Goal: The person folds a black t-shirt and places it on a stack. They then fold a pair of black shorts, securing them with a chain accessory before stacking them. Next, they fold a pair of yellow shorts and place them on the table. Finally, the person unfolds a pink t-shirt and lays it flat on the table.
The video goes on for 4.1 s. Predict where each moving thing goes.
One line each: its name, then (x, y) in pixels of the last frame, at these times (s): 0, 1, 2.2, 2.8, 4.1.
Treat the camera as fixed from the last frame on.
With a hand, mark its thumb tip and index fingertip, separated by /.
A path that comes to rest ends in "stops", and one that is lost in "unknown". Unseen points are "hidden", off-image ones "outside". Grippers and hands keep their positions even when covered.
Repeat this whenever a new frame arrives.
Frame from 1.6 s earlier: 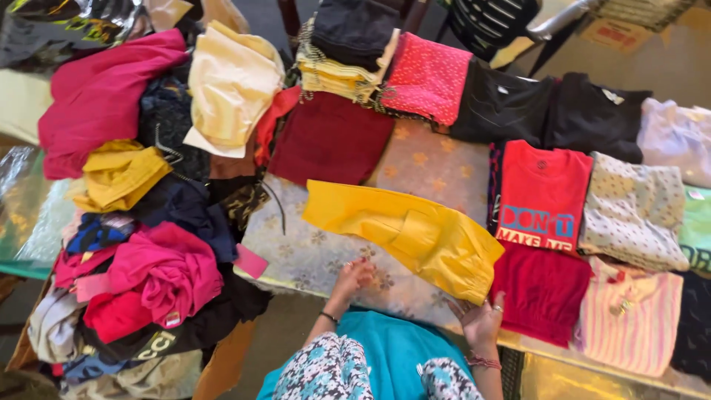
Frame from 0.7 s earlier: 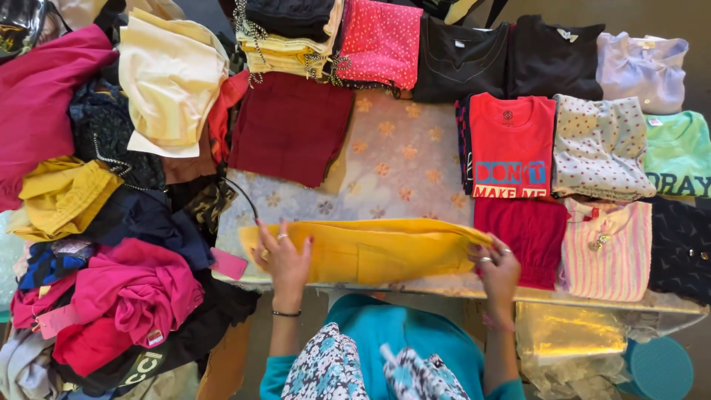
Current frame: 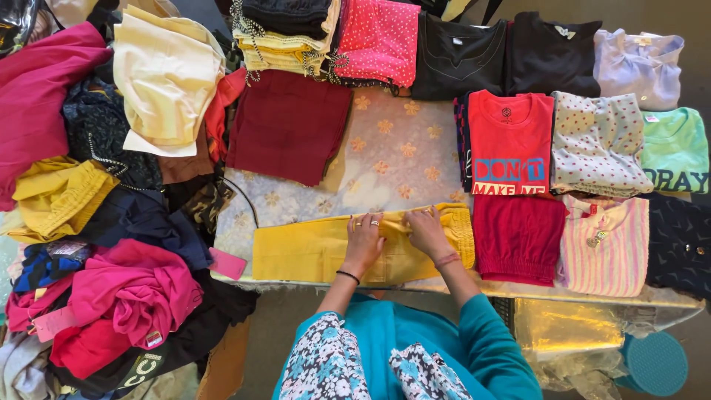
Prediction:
yellow cargo shorts: (361, 247) (369, 252) (355, 229) (348, 228) (393, 251)
left hand: (384, 239)/(381, 215) (324, 270)/(328, 262) (395, 256)/(378, 233) (378, 246)/(376, 239) (387, 272)/(393, 253)
right hand: (411, 231)/(406, 216) (451, 257)/(449, 247) (438, 223)/(416, 203) (403, 250)/(407, 225) (498, 302)/(486, 281)

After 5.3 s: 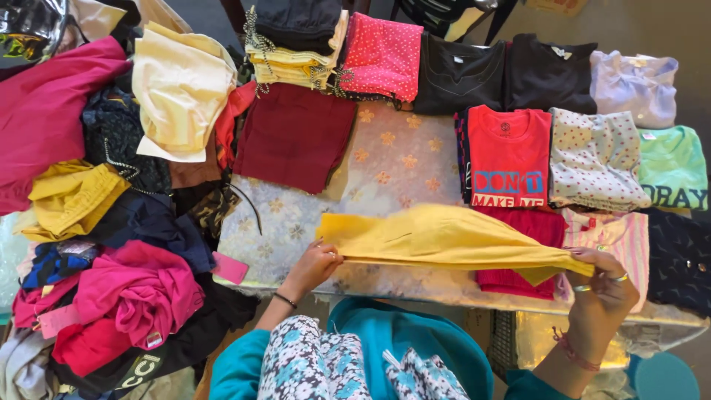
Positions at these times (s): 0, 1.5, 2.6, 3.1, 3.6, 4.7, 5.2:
yellow cargo shorts: (444, 238) (456, 258) (421, 255) (369, 236) (376, 235) (395, 235) (390, 236)
left hand: (342, 266)/(340, 265) (354, 280)/(359, 273) (276, 255)/(277, 252) (273, 218)/(262, 216) (280, 225)/(273, 223) (354, 246)/(343, 225) (357, 246)/(349, 215)
right hand: (568, 265)/(580, 261) (571, 256)/(582, 250) (555, 241)/(564, 229) (465, 228)/(475, 222) (469, 230)/(474, 229) (370, 265)/(371, 239) (377, 258)/(382, 234)

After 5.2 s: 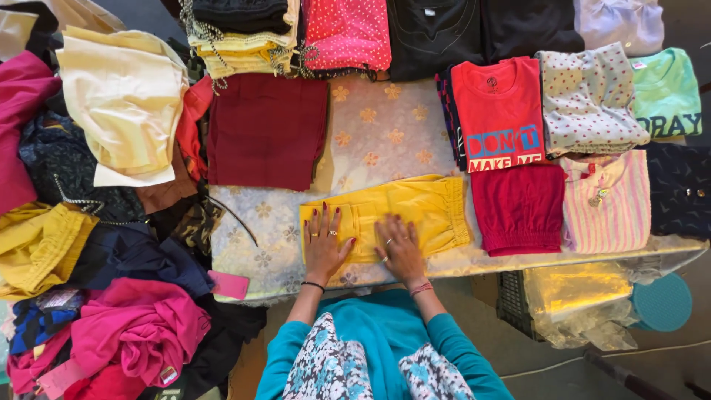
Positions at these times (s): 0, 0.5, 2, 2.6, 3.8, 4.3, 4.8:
yellow cargo shorts: (384, 220) (384, 217) (353, 220) (384, 192) (391, 199) (392, 221) (400, 220)
left hand: (353, 238)/(339, 208) (353, 237)/(338, 208) (344, 229)/(330, 221) (340, 222)/(326, 214) (334, 211)/(349, 216) (313, 218)/(331, 212) (383, 236)/(365, 205)
right hand: (376, 246)/(376, 221) (444, 218)/(473, 214) (374, 241)/(370, 229) (419, 234)/(420, 229) (400, 233)/(398, 210) (425, 227)/(424, 219) (427, 222)/(422, 215)

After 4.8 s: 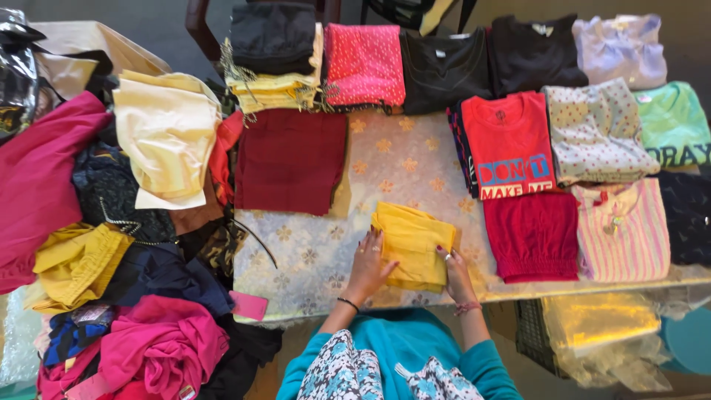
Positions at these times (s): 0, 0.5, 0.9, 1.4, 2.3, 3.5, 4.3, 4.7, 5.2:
yellow cargo shorts: (413, 247) (400, 244) (444, 246) (524, 231) (530, 230) (528, 236) stops
bright pink t-shirt: (164, 344) (164, 344) (164, 344) (164, 344) (164, 344) (164, 344) (385, 221) (384, 218) (386, 247)
left hand: (397, 261)/(380, 231) (395, 244)/(377, 235) (393, 234)/(428, 230) (487, 232)/(495, 224) (528, 232)/(530, 204) (377, 260)/(368, 254) (384, 279)/(368, 253) (367, 265)/(342, 238) (282, 290)/(284, 290)
right hand: (440, 248)/(435, 242) (420, 254)/(422, 241) (467, 287)/(447, 266) (548, 277)/(535, 256) (535, 231)/(542, 205) (505, 234)/(519, 207) (415, 256)/(415, 242) (420, 239)/(419, 238) (463, 276)/(467, 267)

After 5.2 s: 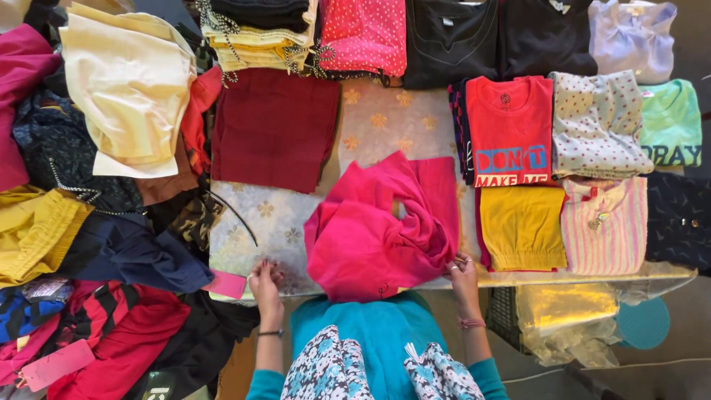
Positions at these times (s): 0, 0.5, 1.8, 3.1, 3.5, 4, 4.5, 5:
bright pink t-shirt: (380, 228) (377, 230) (343, 270) (370, 225) (367, 221) (367, 83) (362, 137) (353, 185)
left hand: (265, 262)/(267, 262) (302, 255)/(298, 252) (191, 233)/(189, 221) (244, 296)/(253, 286) (238, 290)/(230, 288) outside (205, 234)/(212, 225) (256, 266)/(249, 260)
right hand: (450, 260)/(453, 251) (450, 229)/(454, 225) (550, 207)/(543, 204) (484, 274)/(483, 267) (480, 259)/(474, 255) (654, 78)/(628, 70) (500, 219)/(493, 210) (464, 241)/(467, 237)

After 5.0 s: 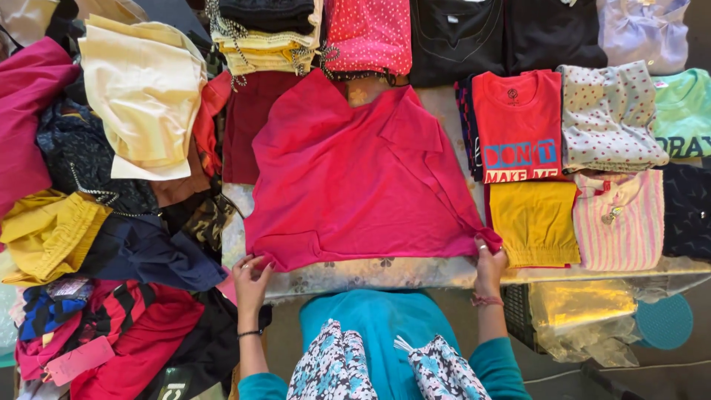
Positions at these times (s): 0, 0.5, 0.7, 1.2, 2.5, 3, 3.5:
bright pink t-shirt: (361, 183) (359, 197) (357, 196) (362, 198) (373, 186) (377, 190) (379, 193)
left hand: (269, 266)/(262, 260) (256, 299)/(251, 291) (259, 286)/(249, 290) (390, 178)/(384, 165) (477, 102)/(481, 91) (418, 246)/(410, 215) (283, 283)/(271, 260)
right hand: (476, 236)/(479, 232) (485, 276)/(489, 270) (479, 275)/(498, 270) (487, 270)/(496, 267) (490, 272)/(491, 275) (502, 273)/(500, 276) (500, 273)/(500, 277)

